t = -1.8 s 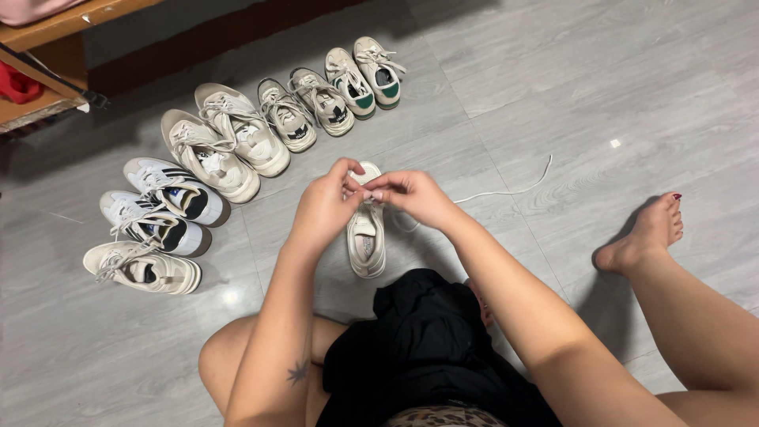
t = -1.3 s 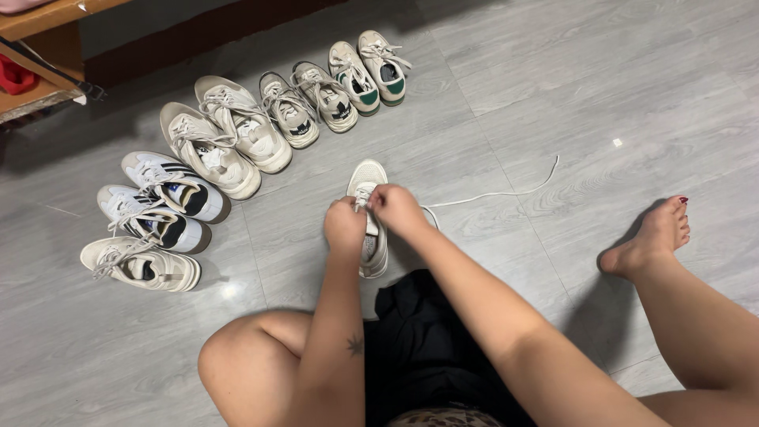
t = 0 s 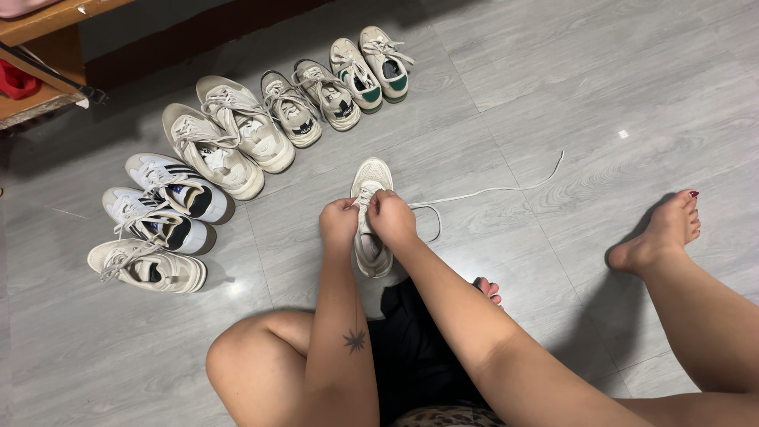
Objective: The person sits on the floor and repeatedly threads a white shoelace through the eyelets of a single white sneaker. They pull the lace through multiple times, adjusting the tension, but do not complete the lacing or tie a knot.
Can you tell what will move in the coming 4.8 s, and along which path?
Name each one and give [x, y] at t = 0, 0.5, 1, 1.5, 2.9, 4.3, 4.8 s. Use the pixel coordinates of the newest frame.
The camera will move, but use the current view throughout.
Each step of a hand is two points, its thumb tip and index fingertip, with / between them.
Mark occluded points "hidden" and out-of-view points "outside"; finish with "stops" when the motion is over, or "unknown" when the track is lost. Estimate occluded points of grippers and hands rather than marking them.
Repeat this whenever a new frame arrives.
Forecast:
white shoelace: [364, 202] [364, 203] [365, 198] [357, 211] [355, 188] [375, 189] [346, 202]
left hand: [357, 205]/[354, 200] [357, 203]/[355, 204] [278, 192]/[272, 183] [56, 292]/[49, 290] [340, 180]/[349, 203] [358, 213]/[341, 212] [318, 178]/[310, 163]
right hand: [371, 206]/[375, 205] [369, 206]/[370, 203] [391, 224]/[391, 207] [384, 227]/[382, 208] [362, 202]/[365, 202] [620, 144]/[612, 147] [471, 181]/[467, 175]

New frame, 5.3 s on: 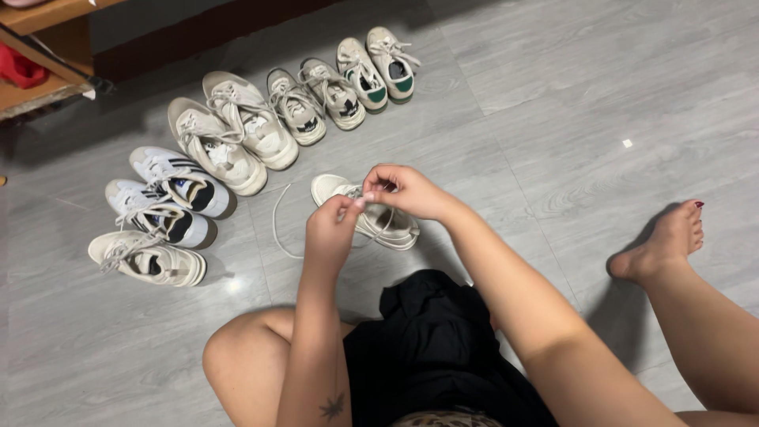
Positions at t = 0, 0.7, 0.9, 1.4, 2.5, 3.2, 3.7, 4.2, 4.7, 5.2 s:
white shoelace: [359, 199] [356, 201] [359, 205] [355, 203] [368, 200] [361, 201] [361, 192] [379, 191] [367, 201] [360, 204]
left hand: [353, 197]/[356, 198] [360, 205]/[357, 205] [357, 205]/[355, 205] [355, 201]/[354, 202] [357, 215]/[303, 198] [346, 218]/[342, 220] [340, 167]/[341, 184] [297, 178]/[302, 182] [365, 196]/[359, 196] [353, 213]/[349, 207]
right hand: [366, 191]/[366, 189] [374, 200]/[371, 194] [376, 204]/[370, 200] [373, 202]/[366, 197] [551, 129]/[540, 132] [380, 197]/[381, 196] [361, 167]/[345, 164] [416, 144]/[413, 155] [370, 202]/[369, 194] [364, 208]/[367, 207]

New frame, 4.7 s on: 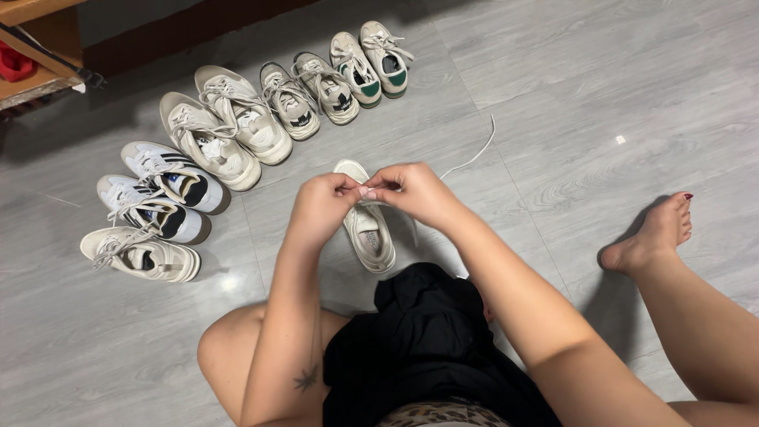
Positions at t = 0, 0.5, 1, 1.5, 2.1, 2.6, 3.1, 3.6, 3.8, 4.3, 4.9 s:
white shoelace: [365, 195] [359, 200] [356, 199] [358, 200] [355, 202] [352, 204] [359, 180] [345, 202] [349, 194] [357, 202] [377, 201]
left hand: [364, 190]/[358, 190] [352, 208]/[348, 203] [348, 207]/[348, 201] [347, 199]/[347, 200] [5, 220]/[13, 217] [318, 222]/[308, 207] [368, 130]/[365, 127] [336, 185]/[351, 198] [332, 194]/[338, 196] [204, 240]/[204, 252] [371, 184]/[384, 183]
right hand: [368, 195]/[367, 188] [363, 203]/[366, 202] [362, 203]/[362, 202] [363, 215]/[362, 194] [386, 217]/[384, 179] [368, 216]/[378, 212] [329, 211]/[320, 201] [342, 198]/[349, 199] [354, 191]/[356, 186] [514, 157]/[514, 165] [384, 202]/[378, 189]

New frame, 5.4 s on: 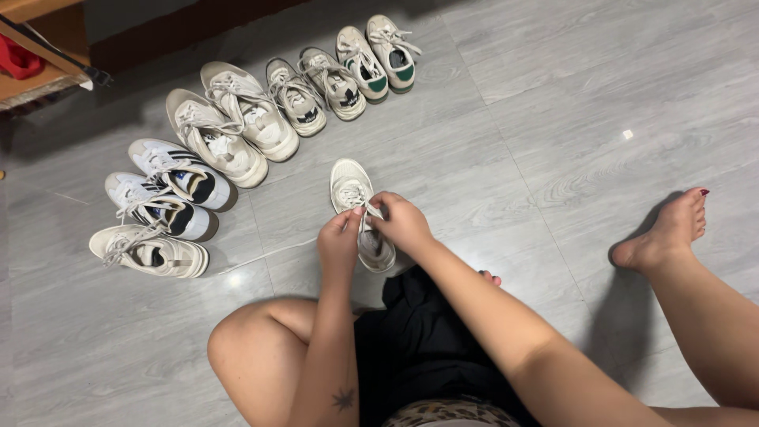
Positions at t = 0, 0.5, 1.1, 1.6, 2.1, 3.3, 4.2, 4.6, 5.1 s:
white shoelace: [363, 209] [349, 200] [357, 205] [358, 204] [358, 204] [364, 210] [373, 207] [367, 207] [372, 204]
left hand: [357, 207]/[360, 207] [313, 222]/[322, 201] [365, 208]/[365, 205] [361, 211]/[358, 209] [363, 207]/[357, 203] [370, 210]/[353, 197] [358, 216]/[351, 214] [347, 220]/[339, 218] [370, 219]/[341, 204]
right hand: [368, 221]/[373, 206] [370, 208]/[368, 199] [372, 205]/[367, 200] [373, 205]/[368, 200] [372, 206]/[368, 201] [379, 206]/[377, 209] [431, 189]/[423, 175] [389, 205]/[390, 205] [400, 201]/[400, 194]

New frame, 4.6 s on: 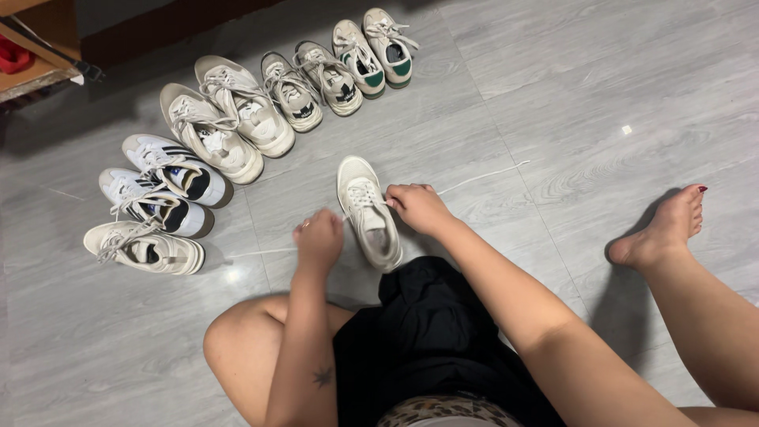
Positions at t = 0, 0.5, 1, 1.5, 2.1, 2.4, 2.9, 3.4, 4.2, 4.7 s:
left hand: [345, 217]/[338, 215] [368, 216]/[339, 201] [321, 181]/[317, 194] [332, 192]/[326, 168] [368, 218]/[356, 211] [354, 214]/[351, 207] [357, 212]/[354, 207] [359, 208]/[356, 209] [284, 194]/[282, 195] [337, 213]/[336, 209]
right hand: [387, 202]/[389, 202] [398, 198]/[398, 191] [340, 186]/[324, 186] [370, 175]/[354, 176] [376, 204]/[376, 202] [364, 206]/[366, 205] [364, 202]/[367, 203] [373, 210]/[370, 204] [416, 185]/[413, 180] [368, 228]/[370, 208]

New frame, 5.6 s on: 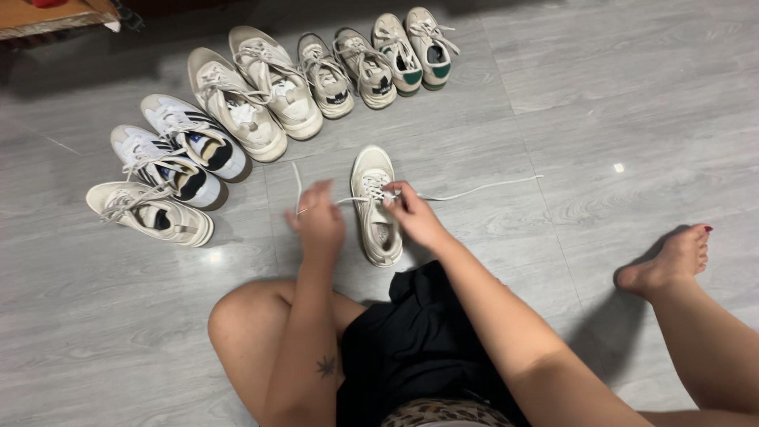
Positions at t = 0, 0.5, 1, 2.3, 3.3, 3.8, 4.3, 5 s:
white sneaker: [376, 206] [375, 205] [376, 210] [375, 215] [378, 207] [376, 207] [389, 193] [386, 190]
white shoelace: [374, 196] [376, 194] [375, 198] [371, 203] [382, 193] [389, 191] [375, 196] [397, 191]
left hand: [330, 206]/[325, 182] [360, 202]/[356, 197] [373, 206]/[370, 195] [372, 206]/[369, 200] [382, 178]/[377, 171] [369, 184]/[355, 160] [386, 214]/[362, 189] [401, 209]/[366, 183]
right hand: [387, 203]/[386, 189] [395, 195]/[397, 193] [380, 196]/[377, 193] [381, 202]/[379, 198] [396, 191]/[400, 193] [444, 188]/[445, 183] [387, 213]/[396, 200] [460, 183]/[464, 182]

